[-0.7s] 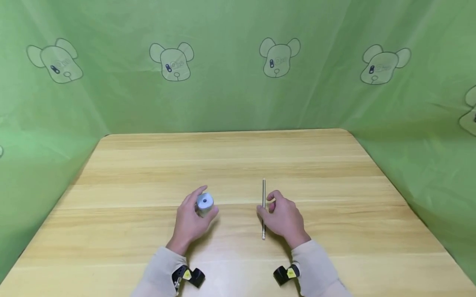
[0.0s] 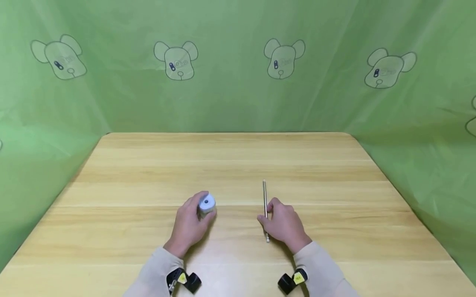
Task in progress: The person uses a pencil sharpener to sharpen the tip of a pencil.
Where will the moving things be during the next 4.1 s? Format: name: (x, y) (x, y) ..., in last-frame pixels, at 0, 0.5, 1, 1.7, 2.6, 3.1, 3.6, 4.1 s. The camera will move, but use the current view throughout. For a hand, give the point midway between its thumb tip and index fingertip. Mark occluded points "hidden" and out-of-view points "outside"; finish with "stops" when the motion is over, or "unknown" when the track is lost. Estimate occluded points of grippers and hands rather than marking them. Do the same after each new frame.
green and blue pencil sharpener: (207, 205) (206, 205) (205, 204) (206, 204) (213, 208) (214, 212) stops
striped pencil: (266, 210) (265, 210) (270, 206) (268, 201) (256, 207) (256, 210) stops
left hand: (224, 201) (221, 200) (219, 203) (220, 201) (230, 206) (231, 212) stops
right hand: (274, 213) (279, 216) (286, 213) (289, 205) (278, 208) (276, 210) stops

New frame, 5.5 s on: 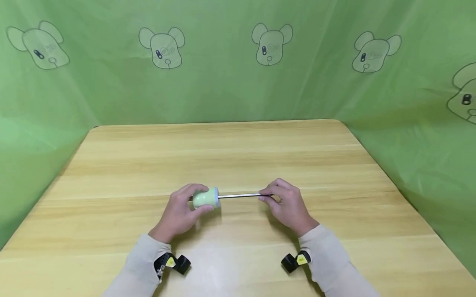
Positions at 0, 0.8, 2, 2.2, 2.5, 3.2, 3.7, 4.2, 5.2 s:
right hand: (271, 197) (266, 199) (264, 196) (264, 194) (266, 189) (265, 193) (261, 195) (262, 189) (260, 191)

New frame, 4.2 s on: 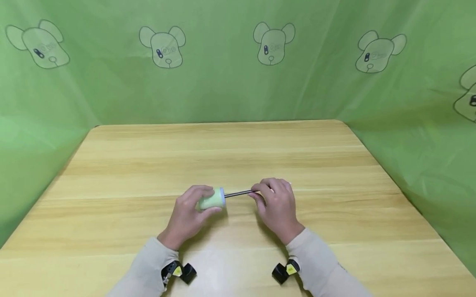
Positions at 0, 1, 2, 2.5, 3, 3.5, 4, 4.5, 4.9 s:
striped pencil: (254, 191) (254, 195) (253, 198) (255, 194) (254, 199) (255, 197) (254, 199) (256, 203) (256, 199)
right hand: (263, 191) (261, 193) (259, 197) (259, 195) (260, 200) (258, 197) (258, 199) (259, 208) (257, 202)

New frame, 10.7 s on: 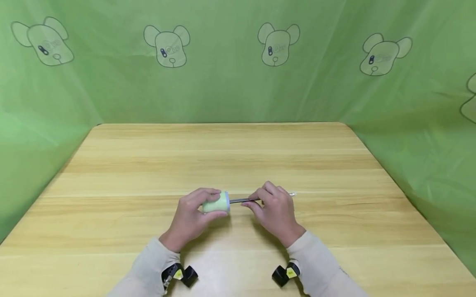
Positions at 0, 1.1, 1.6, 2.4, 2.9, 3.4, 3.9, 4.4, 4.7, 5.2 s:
striped pencil: (259, 198) (260, 207) (260, 199) (260, 200) (260, 209) (258, 198) stops

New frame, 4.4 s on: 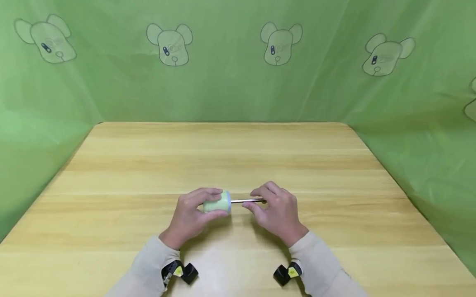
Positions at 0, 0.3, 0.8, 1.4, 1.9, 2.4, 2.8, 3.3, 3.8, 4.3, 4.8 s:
left hand: (235, 207) (236, 206) (235, 206) (236, 205) (237, 206) (236, 204) (235, 206) (231, 196) (229, 196) (230, 199) (235, 206)

